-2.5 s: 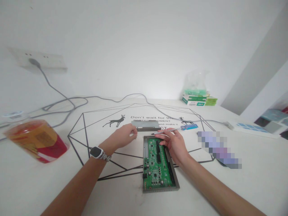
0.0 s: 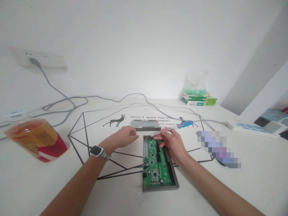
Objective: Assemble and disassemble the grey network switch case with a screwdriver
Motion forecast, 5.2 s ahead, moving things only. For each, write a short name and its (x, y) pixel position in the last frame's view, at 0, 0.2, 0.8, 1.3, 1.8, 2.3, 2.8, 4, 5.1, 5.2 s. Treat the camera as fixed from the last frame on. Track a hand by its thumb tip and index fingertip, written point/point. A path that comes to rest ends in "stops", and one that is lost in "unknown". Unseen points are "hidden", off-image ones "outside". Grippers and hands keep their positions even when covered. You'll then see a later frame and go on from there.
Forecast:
blue-handled screwdriver: (176, 127) (176, 127) (178, 125) (177, 111) (167, 115) (166, 114) (167, 114) (164, 112) (165, 114) (166, 114)
grey switch case with green circuit board: (158, 161) (158, 161) (158, 161) (158, 165) (158, 167) (159, 167) (163, 167) stops
left hand: (137, 135)/(134, 138) (135, 138)/(135, 139) (141, 132)/(141, 134) (154, 136)/(155, 139) (152, 137)/(153, 139) (153, 137)/(153, 139) (153, 137)/(153, 139) (160, 134)/(162, 135) stops
right hand: (159, 129)/(164, 130) (159, 129)/(164, 130) (162, 129)/(167, 128) (162, 123)/(164, 123) (158, 127)/(156, 125) (157, 126)/(155, 123) (158, 126)/(156, 123) (161, 115)/(165, 115) stops

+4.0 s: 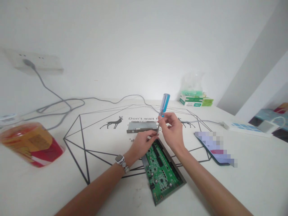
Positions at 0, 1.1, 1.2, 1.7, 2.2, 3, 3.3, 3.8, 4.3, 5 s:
right hand: (159, 116)/(162, 117) (157, 116)/(162, 117) (157, 116)/(163, 118) (158, 120)/(160, 120) (158, 121)/(157, 126) (156, 122)/(158, 124) (157, 122)/(158, 126) (156, 124)/(154, 126) (158, 123)/(159, 126) (156, 124)/(158, 127)

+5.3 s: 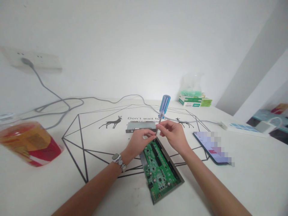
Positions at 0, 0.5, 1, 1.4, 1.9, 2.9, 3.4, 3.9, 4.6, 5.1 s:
blue-handled screwdriver: (161, 116) (158, 116) (160, 115) (164, 116) (176, 117) (177, 128) stops
left hand: (156, 136)/(156, 135) (158, 135)/(157, 137) (156, 137)/(157, 136) (148, 137)/(149, 137) (146, 137)/(147, 138) (149, 138)/(148, 141) (149, 136)/(148, 135) (150, 135)/(150, 137) (133, 136)/(133, 138) (130, 138)/(131, 139)
right hand: (156, 124)/(158, 127) (152, 126)/(154, 128) (156, 126)/(155, 127) (157, 128)/(157, 132) (163, 123)/(162, 126) (162, 130)/(168, 129) (163, 129)/(169, 129) stops

